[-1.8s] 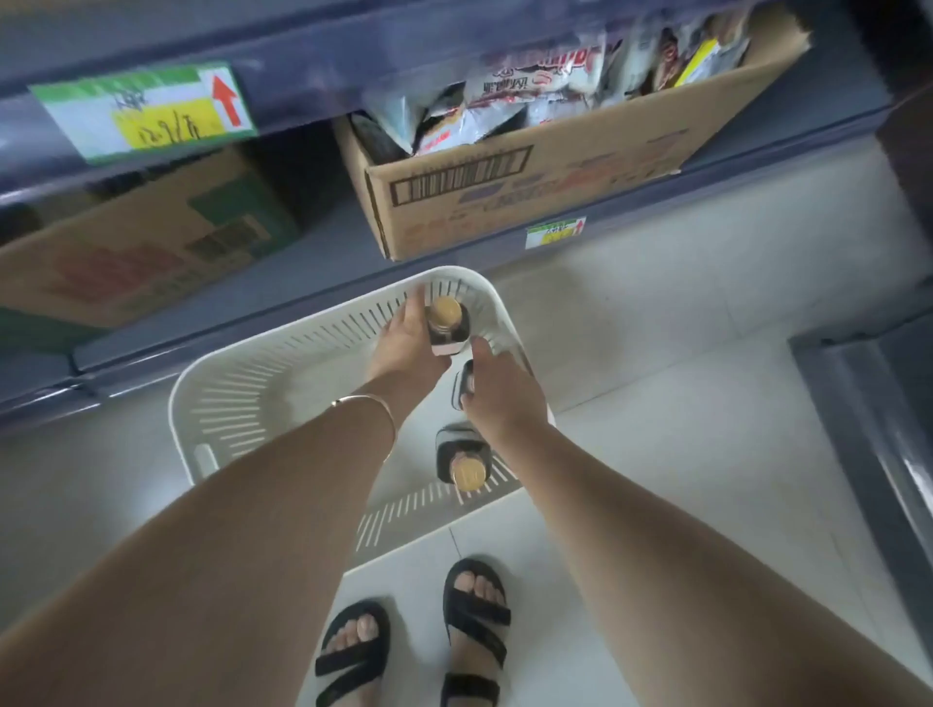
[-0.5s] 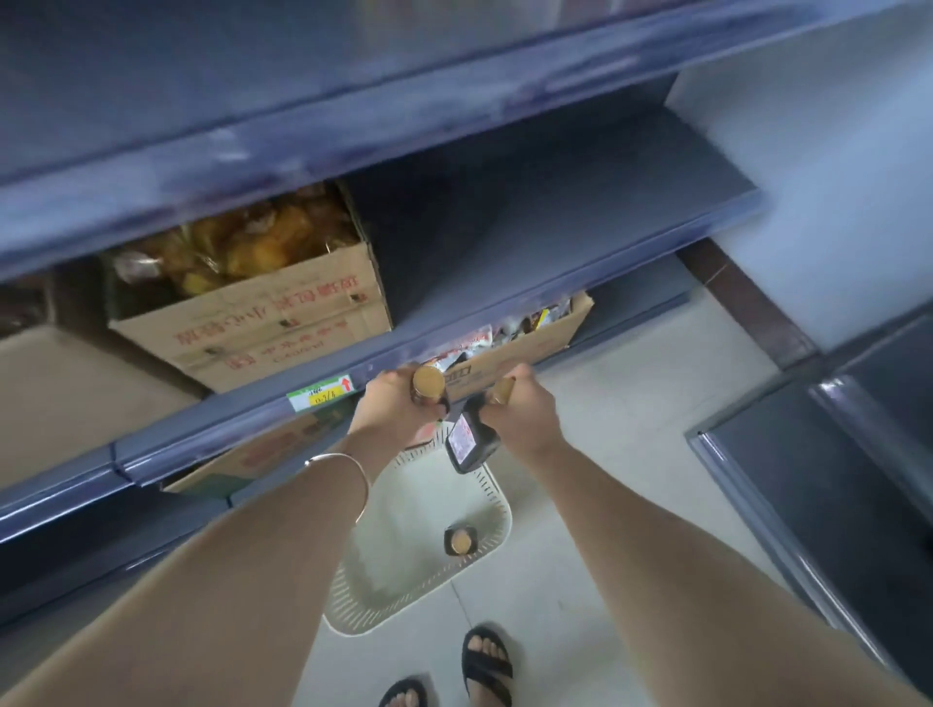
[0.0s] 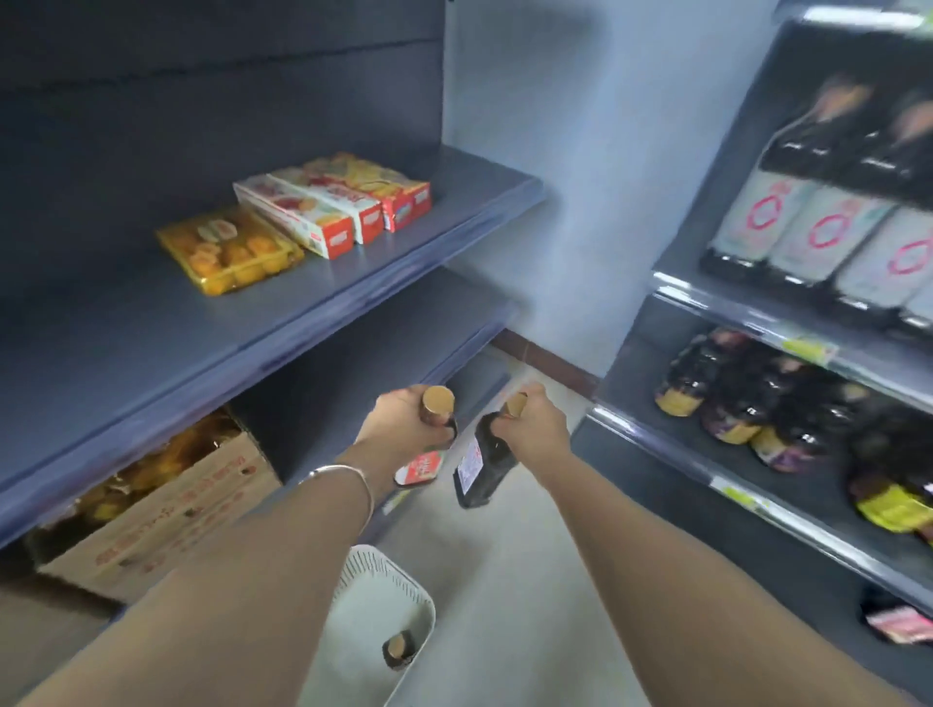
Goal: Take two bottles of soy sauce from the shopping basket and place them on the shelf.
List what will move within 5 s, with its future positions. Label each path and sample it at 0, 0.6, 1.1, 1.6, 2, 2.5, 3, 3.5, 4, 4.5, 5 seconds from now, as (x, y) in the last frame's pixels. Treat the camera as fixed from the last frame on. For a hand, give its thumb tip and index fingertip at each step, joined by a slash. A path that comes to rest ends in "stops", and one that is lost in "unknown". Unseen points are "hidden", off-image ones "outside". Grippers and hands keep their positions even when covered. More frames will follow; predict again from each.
gold-capped soy sauce bottle with red label: (426, 443) outside outside outside outside outside outside outside outside outside outside
gold-capped soy sauce bottle with red label: (485, 456) outside outside outside outside outside outside outside outside outside outside
left hand: (450, 430)/(441, 407) outside outside outside outside outside outside outside outside outside outside
right hand: (492, 420)/(512, 399) outside outside outside outside outside outside outside outside outside outside

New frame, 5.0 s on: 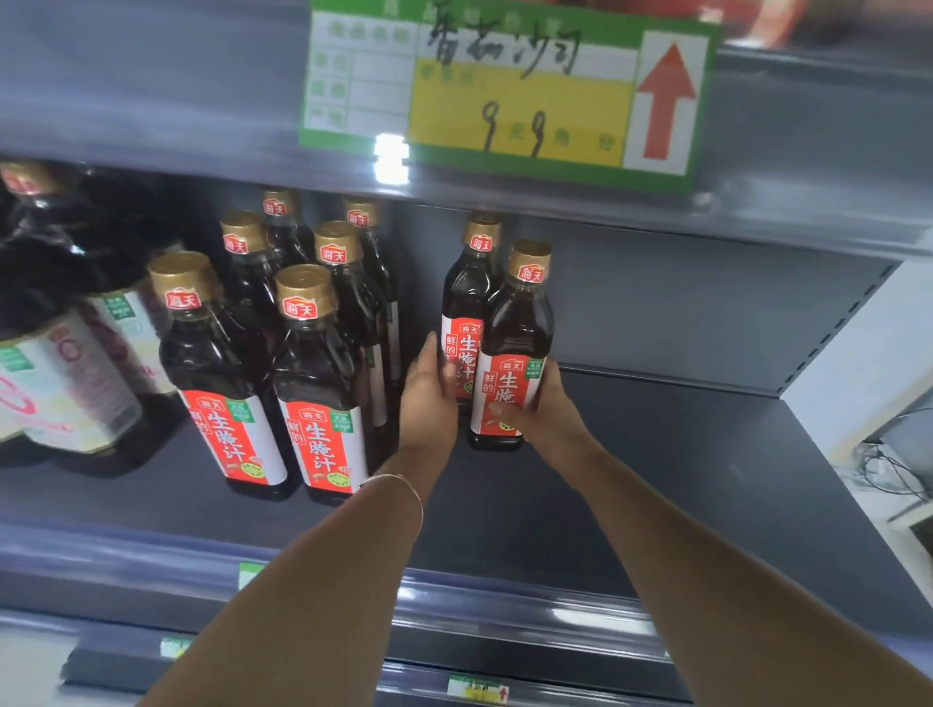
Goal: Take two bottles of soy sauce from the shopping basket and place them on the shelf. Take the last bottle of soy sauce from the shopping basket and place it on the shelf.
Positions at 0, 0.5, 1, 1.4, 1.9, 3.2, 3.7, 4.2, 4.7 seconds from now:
gold-capped soy sauce bottle with red label: (468, 318) (476, 298) stops
gold-capped soy sauce bottle with red label: (512, 350) (468, 356) (467, 357) (479, 349) stops
left hand: (449, 362)/(442, 330) (452, 404)/(437, 356) (414, 463)/(421, 436) outside unknown
right hand: (483, 407)/(513, 363) (451, 411)/(476, 369) (453, 467)/(467, 430) outside outside outside unknown

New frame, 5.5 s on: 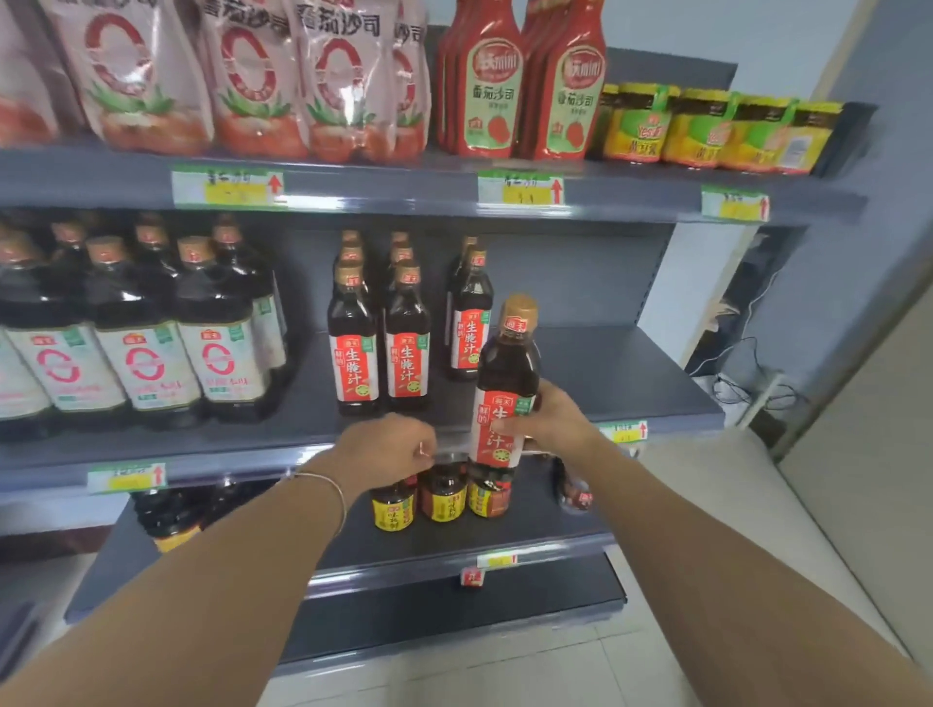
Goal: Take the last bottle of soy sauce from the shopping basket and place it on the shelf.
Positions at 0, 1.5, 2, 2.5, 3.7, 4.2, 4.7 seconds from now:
gold-capped soy sauce bottle with red label: (469, 321) (469, 321) (469, 321) (453, 304) (458, 306) stops
gold-capped soy sauce bottle with red label: (504, 391) (460, 338) (450, 339) (443, 339) (447, 336) stops
left hand: (430, 452)/(431, 451) (471, 368)/(448, 362) (449, 369)/(442, 376) (444, 366)/(437, 378) (468, 373)/(442, 368) (469, 374)/(443, 369) (454, 367)/(439, 375)
right hand: (488, 428)/(501, 396) (492, 324)/(483, 327) (478, 325)/(459, 332) (468, 323)/(456, 322) (465, 344)/(458, 326) (466, 345)/(460, 326) (486, 337)/(478, 330)

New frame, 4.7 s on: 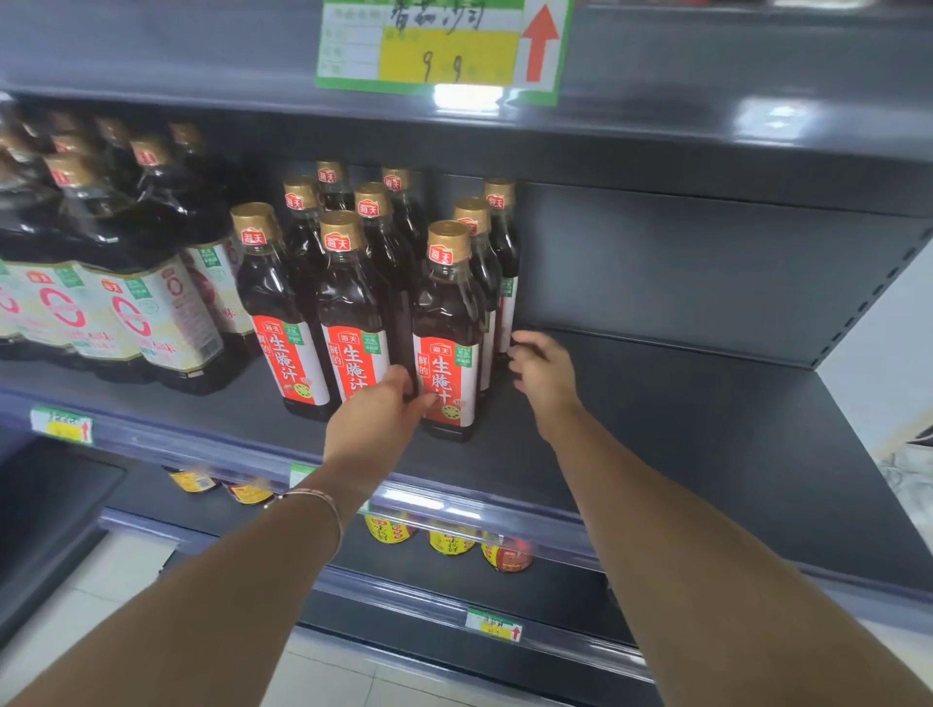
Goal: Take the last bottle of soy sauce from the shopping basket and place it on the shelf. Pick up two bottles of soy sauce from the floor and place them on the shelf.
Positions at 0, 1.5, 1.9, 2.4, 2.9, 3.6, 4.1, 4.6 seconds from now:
left hand: (432, 389)/(407, 395) (459, 397)/(420, 384) (456, 392)/(417, 380) (481, 379)/(417, 359) (476, 377)/(412, 357) (401, 453)/(386, 432) outside outside
right hand: (514, 346)/(508, 332) (495, 333)/(499, 327) (494, 334)/(488, 336) (488, 325)/(485, 313) (481, 346)/(486, 324) (494, 422)/(510, 385) outside/(576, 688) outside

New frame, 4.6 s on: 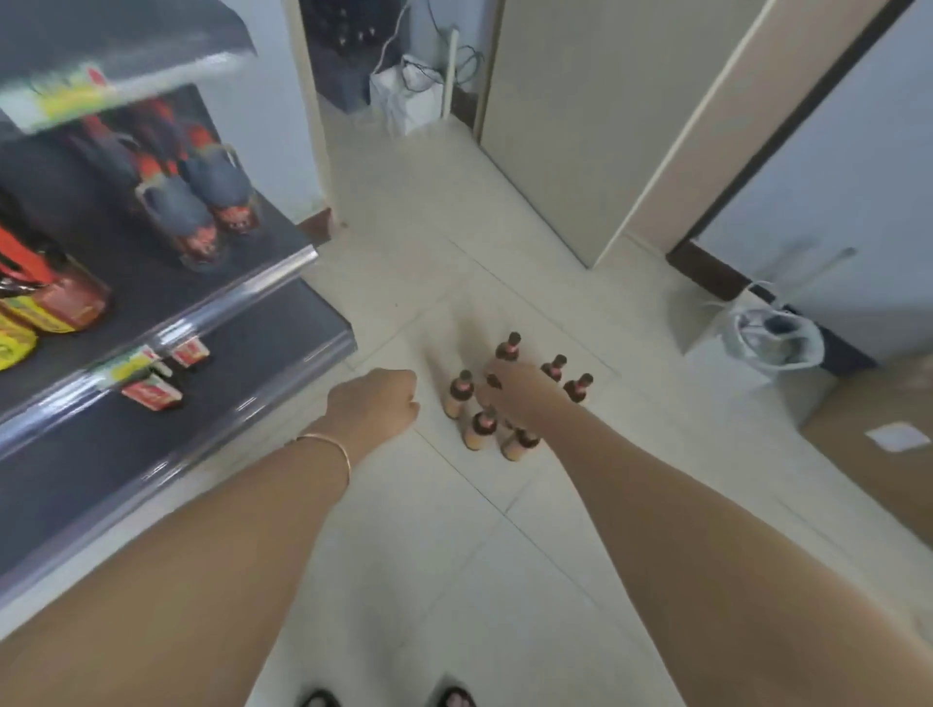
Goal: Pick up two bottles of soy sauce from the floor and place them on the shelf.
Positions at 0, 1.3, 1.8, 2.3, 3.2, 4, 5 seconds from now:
black-capped soy sauce bottle with yellow label: (480, 429) (490, 421) (499, 414) (495, 248) outside outside outside
black-capped soy sauce bottle with yellow label: (519, 442) (528, 433) (540, 427) (558, 252) outside outside outside
left hand: (412, 397)/(406, 400) (494, 429)/(489, 413) (507, 412)/(499, 407) (501, 234)/(494, 230) outside outside outside
right hand: (491, 393)/(488, 382) (514, 437)/(532, 424) (536, 418)/(545, 418) (544, 238)/(552, 244) outside outside outside

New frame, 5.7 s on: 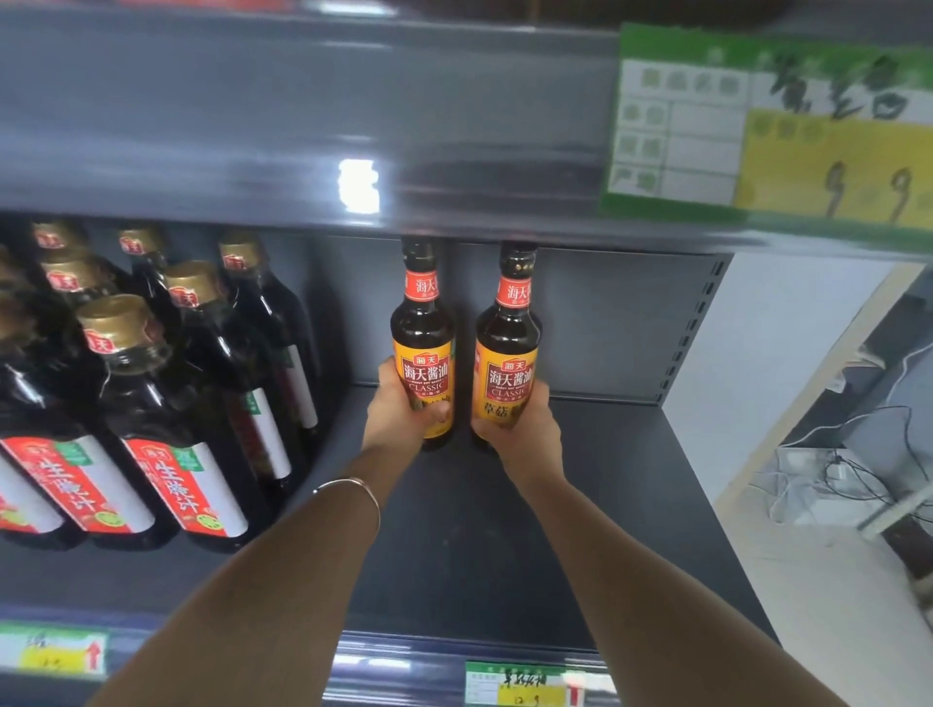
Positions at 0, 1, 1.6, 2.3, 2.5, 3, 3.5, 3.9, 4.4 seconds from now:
black-capped soy sauce bottle with yellow label: (424, 350) (427, 346) (422, 387) hidden hidden hidden hidden hidden hidden
black-capped soy sauce bottle with yellow label: (506, 353) (506, 346) (510, 388) hidden hidden hidden hidden hidden hidden
left hand: (447, 404)/(408, 358) (449, 404)/(406, 356) (568, 634)/(571, 600) outside outside outside outside outside unknown
right hand: (471, 420)/(512, 383) (470, 422)/(525, 374) (698, 656)/(699, 612) unknown

